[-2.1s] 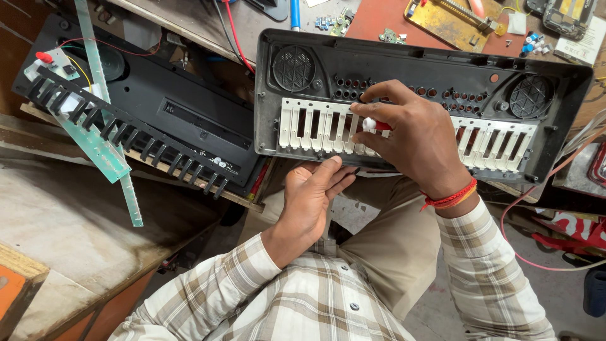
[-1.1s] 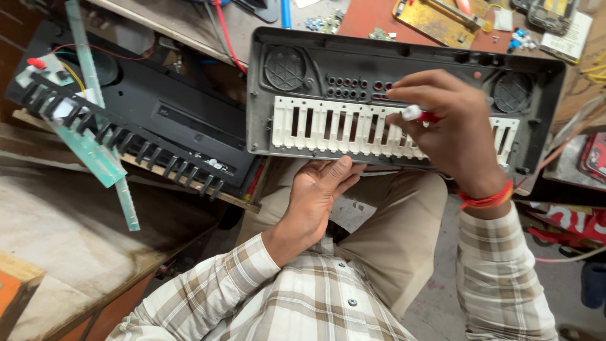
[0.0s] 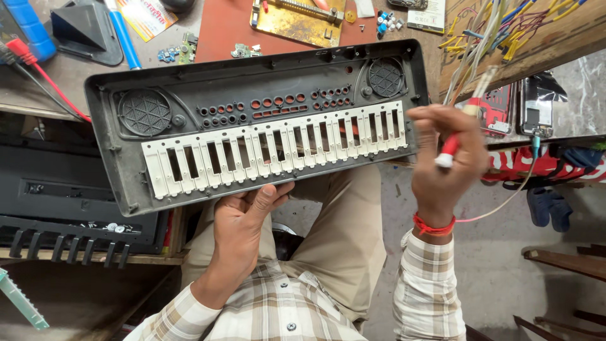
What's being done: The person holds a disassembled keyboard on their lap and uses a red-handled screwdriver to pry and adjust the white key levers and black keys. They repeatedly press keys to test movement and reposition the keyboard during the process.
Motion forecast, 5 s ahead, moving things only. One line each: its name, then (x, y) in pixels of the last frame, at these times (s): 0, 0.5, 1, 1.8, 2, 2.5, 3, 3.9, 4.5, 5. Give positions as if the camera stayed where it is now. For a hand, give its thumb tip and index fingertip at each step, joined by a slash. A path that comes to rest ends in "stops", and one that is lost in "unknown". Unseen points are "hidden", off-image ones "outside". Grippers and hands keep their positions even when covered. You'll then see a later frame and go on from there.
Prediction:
red-handled screwdriver: (466, 118) (400, 114) (388, 111) (433, 105) (431, 101) (423, 77) (428, 84) (420, 72) (432, 85) (418, 89)
right hand: (424, 114)/(431, 114) (368, 128)/(367, 110) (379, 133)/(361, 111) (401, 112)/(409, 104) (397, 110)/(408, 106) (397, 109)/(399, 93) (398, 111)/(406, 95) (413, 99)/(405, 91) (396, 114)/(410, 102) (397, 108)/(408, 101)

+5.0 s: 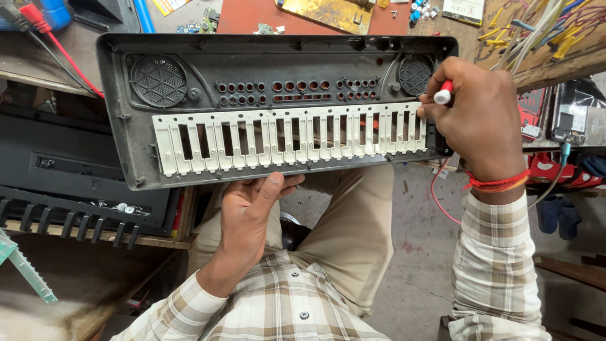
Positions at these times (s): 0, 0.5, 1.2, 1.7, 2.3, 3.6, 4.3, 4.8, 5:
black keyboard casing with white keys: (281, 107) (286, 109) (298, 103) (314, 100) (320, 99) (314, 94) (319, 97) (308, 96) (305, 90)
red-handled screwdriver: (448, 83) (411, 82) (362, 85) (318, 86) (268, 105) (322, 105) (326, 130) (333, 120) (336, 112)
left hand: (277, 177)/(283, 161) (282, 178)/(289, 161) (273, 176)/(284, 166) (258, 170)/(280, 180) (224, 154)/(238, 139) (175, 143)/(203, 125) (176, 146)/(200, 127) (169, 164)/(203, 134) (169, 173)/(210, 140)
right hand: (422, 103)/(436, 96) (380, 105)/(384, 100) (333, 111)/(333, 103) (316, 124)/(295, 110) (271, 136)/(242, 124) (280, 141)/(284, 121) (307, 171)/(294, 136) (304, 168)/(298, 129) (308, 164)/(301, 120)

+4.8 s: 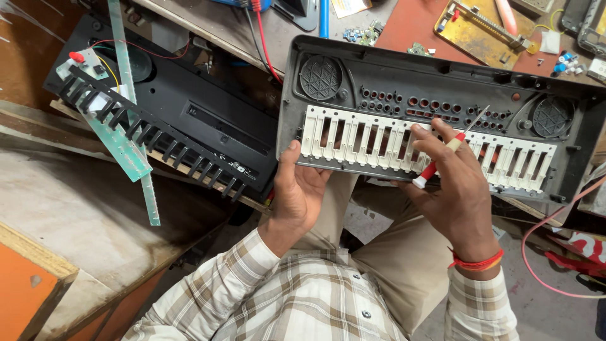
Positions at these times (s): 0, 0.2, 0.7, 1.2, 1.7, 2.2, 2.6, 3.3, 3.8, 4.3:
black keyboard casing with white keys: (443, 119) (446, 113) (433, 104) (442, 109) stops
red-handled screwdriver: (452, 147) (458, 141) (471, 131) (486, 149) (472, 158) (460, 183) (443, 194) (521, 202) (560, 206) (583, 187)
strip of black keys: (151, 133) (151, 133) (151, 133) (148, 135) (143, 135) (128, 171) (123, 197) (406, 126) (393, 127) (403, 121)
left hand: (295, 143)/(320, 127) (293, 151)/(324, 133) (298, 180)/(295, 170) (246, 194)/(226, 184) (232, 195)/(212, 190) (204, 235)/(172, 227) (197, 315)/(158, 265) (280, 161)/(302, 152) (292, 127)/(311, 130) (306, 119)/(317, 122)
right hand: (402, 182)/(418, 145) (407, 179)/(424, 139) (407, 173)/(434, 131) (409, 177)/(442, 148) (400, 182)/(431, 159) (391, 201)/(418, 183) (378, 216)/(403, 198) (442, 187)/(486, 182) (492, 177)/(525, 182) (513, 170)/(548, 168)

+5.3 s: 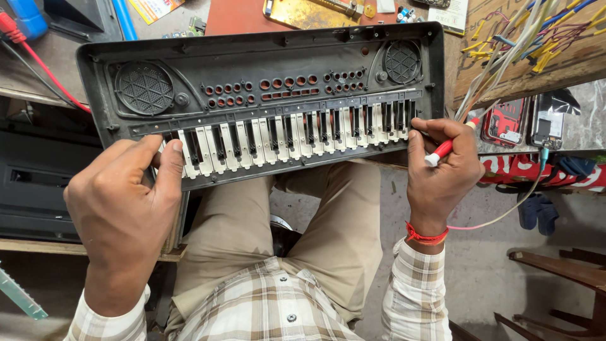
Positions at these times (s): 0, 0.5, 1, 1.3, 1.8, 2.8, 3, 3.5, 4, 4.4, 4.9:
black keyboard casing with white keys: (269, 106) (269, 106) (269, 106) (269, 106) (269, 106) (269, 106) (269, 106) (269, 106) (269, 106) (277, 97) (279, 95)
red-handled screwdriver: (460, 135) (456, 130) (446, 123) (442, 112) (420, 112) (402, 106) (355, 111) (340, 106) (339, 104) (331, 109) (332, 114)
strip of black keys: (282, 114) (280, 112) (277, 111) (279, 111) (280, 109) (272, 97) stops
left hand: (173, 143)/(159, 135) (179, 139)/(158, 132) (236, 176)/(216, 128) (281, 200)/(281, 137) (311, 188)/(329, 134) (288, 173)/(298, 144) (277, 188)/(272, 146) (275, 185)/(266, 139) (250, 163)/(258, 122) (252, 163)/(258, 122) (248, 160)/(252, 119)
right hand: (414, 129)/(429, 123) (410, 128)/(425, 123) (407, 126)/(415, 116) (398, 118)/(407, 110) (379, 124)/(390, 109) (347, 128)/(363, 107) (314, 141)/(320, 117) (311, 139)/(305, 115) (314, 134)/(305, 112) (325, 145)/(296, 115) (299, 173)/(299, 125)

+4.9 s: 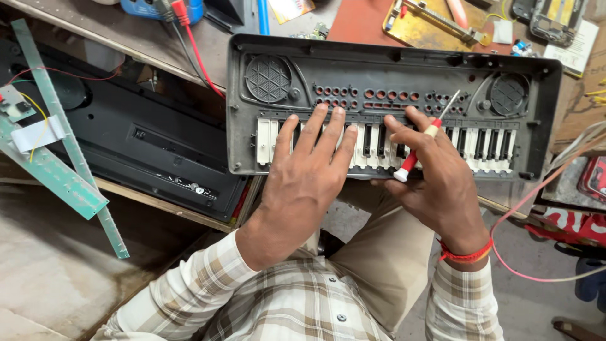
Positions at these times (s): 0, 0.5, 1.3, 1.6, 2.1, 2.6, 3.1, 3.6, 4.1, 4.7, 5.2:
black keyboard casing with white keys: (390, 109) (410, 91) (411, 87) (404, 80) stops
red-handled screwdriver: (428, 134) (439, 115) (454, 118) (439, 118) (420, 110) (296, 158) (232, 170) (219, 153) (166, 154) (164, 160) (166, 162)
left hand: (336, 162)/(350, 125) (339, 141)/(363, 106) (279, 163)/(269, 137) (211, 156)/(205, 144) (167, 148)/(162, 140) (248, 156)/(239, 138) (169, 158)/(165, 149) (165, 175)/(146, 148) (158, 169)/(140, 142) (153, 178)/(146, 140) (159, 173)/(144, 137)
right hand: (376, 184)/(394, 139) (389, 163)/(409, 123) (388, 153)/(419, 125) (380, 133)/(399, 123) (365, 125)/(378, 115) (267, 176)/(263, 163) (225, 217)/(218, 158) (203, 176)/(196, 170) (181, 174)/(168, 170) (172, 177)/(161, 173) (172, 181)/(169, 175)

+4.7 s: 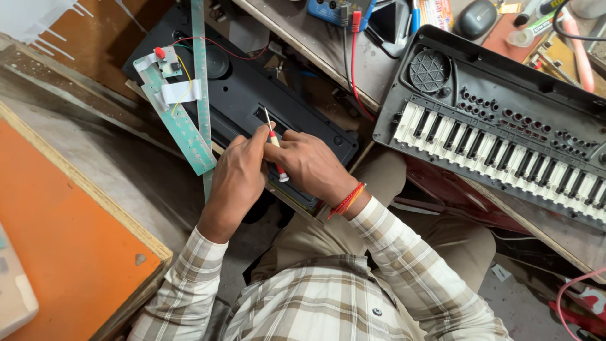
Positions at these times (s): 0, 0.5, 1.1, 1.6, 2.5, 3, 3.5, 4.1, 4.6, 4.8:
red-handled screwdriver: (275, 144) (275, 147) (275, 141) (280, 141) (282, 138) (290, 134) (308, 123) (283, 138) (269, 142) (282, 129)
left hand: (260, 157)/(269, 123) (264, 154)/(266, 121) (265, 153)/(267, 122) (271, 157)/(271, 120) (276, 155)/(277, 123) (269, 154)/(282, 120) (269, 138)/(281, 130) (219, 133)/(235, 119) stops
right hand: (276, 161)/(269, 155) (274, 165)/(274, 159) (270, 163)/(270, 157) (274, 163)/(276, 157) (281, 164)/(277, 154) (292, 167)/(284, 152) (290, 156)/(291, 142) (287, 160)/(279, 152) (272, 158)/(271, 154) (289, 159)/(275, 146)

